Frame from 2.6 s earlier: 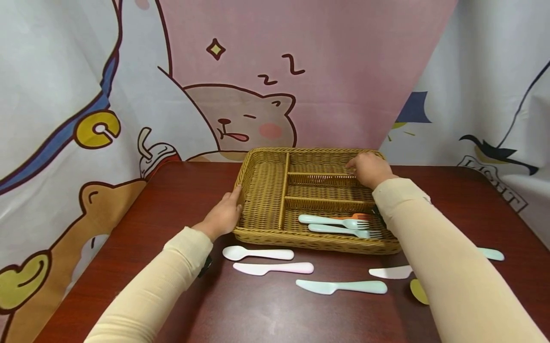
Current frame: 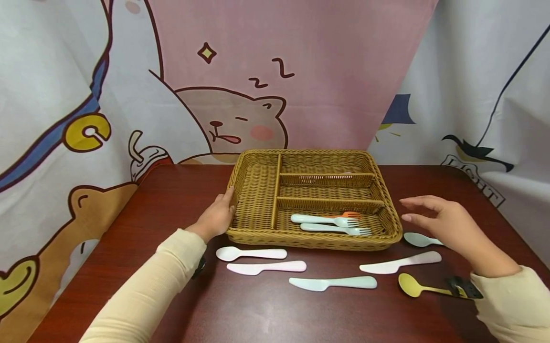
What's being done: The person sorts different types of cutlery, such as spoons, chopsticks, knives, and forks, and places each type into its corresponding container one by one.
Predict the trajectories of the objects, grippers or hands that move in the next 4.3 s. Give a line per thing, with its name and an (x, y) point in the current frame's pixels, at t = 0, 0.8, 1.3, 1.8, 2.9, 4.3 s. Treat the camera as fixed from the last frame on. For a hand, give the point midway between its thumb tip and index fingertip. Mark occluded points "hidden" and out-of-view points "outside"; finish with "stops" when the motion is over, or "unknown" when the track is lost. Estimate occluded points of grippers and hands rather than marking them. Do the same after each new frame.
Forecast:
yellow long-handled spoon: (434, 290) (434, 290) (434, 290) (434, 290) (441, 288) (435, 258)
right hand: (409, 209) (433, 246) (442, 266) (451, 281) (464, 296) (454, 267)

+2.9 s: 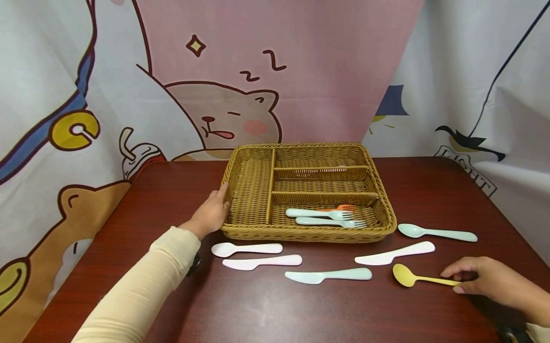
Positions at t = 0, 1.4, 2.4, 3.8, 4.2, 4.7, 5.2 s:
yellow long-handled spoon: (431, 280) (423, 248) (382, 198) (335, 170) (330, 162) (323, 161) (320, 160)
right hand: (457, 285) (447, 257) (407, 206) (359, 172) (353, 165) (345, 162) (340, 162)

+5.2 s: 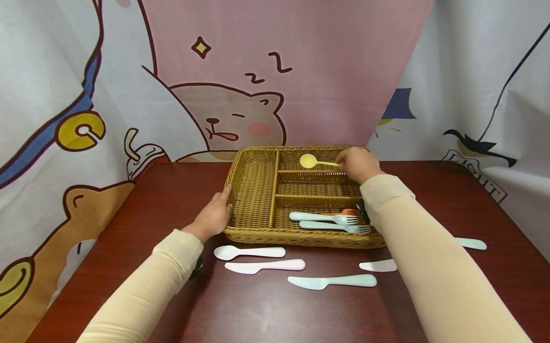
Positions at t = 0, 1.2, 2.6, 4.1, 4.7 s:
right hand: (345, 165) (344, 166) (332, 162) (291, 200) (276, 225)

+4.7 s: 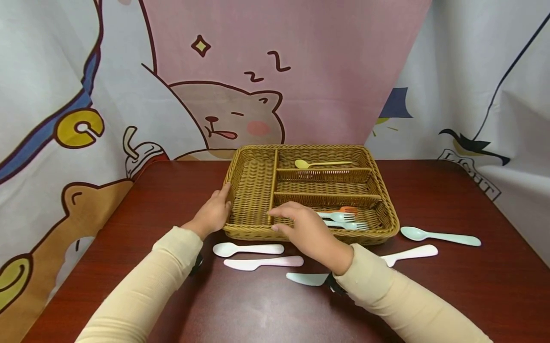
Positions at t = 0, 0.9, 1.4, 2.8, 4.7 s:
white plastic spoon: (248, 249) (248, 249) (248, 249) (246, 250) (262, 238)
right hand: (275, 222) (262, 246) (260, 254) (269, 254) (287, 241)

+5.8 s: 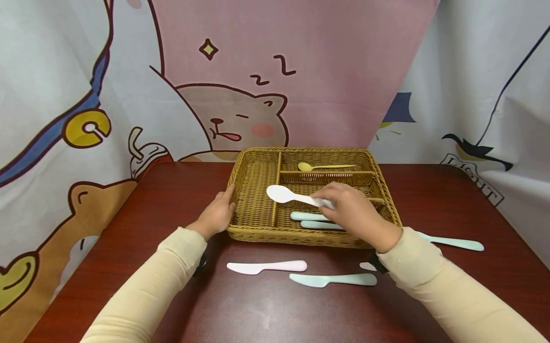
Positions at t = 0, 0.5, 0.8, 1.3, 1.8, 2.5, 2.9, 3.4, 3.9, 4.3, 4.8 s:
white plastic spoon: (301, 198) (310, 179) (312, 169) (312, 163) (318, 164) (321, 165) (320, 165) (320, 168) (325, 169) stops
right hand: (323, 203) (332, 184) (333, 174) (333, 167) (339, 168) (343, 168) (342, 169) (341, 169) (341, 168) (341, 163) (350, 160)

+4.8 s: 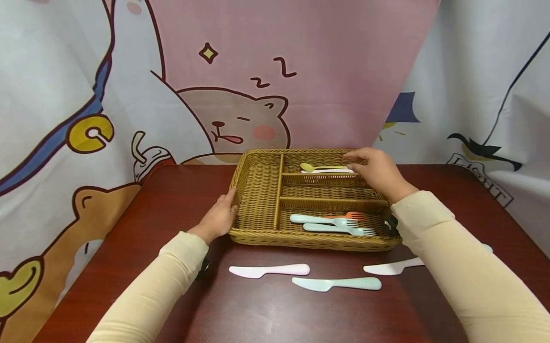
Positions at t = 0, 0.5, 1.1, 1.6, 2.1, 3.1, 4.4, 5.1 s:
light blue plastic spoon: (488, 248) (488, 248) (488, 248) (488, 248) (488, 248) (488, 248) (448, 242) (440, 227)
right hand: (352, 162) (369, 164) (396, 177) (414, 190) (431, 210) (456, 238) (466, 247) (460, 235)

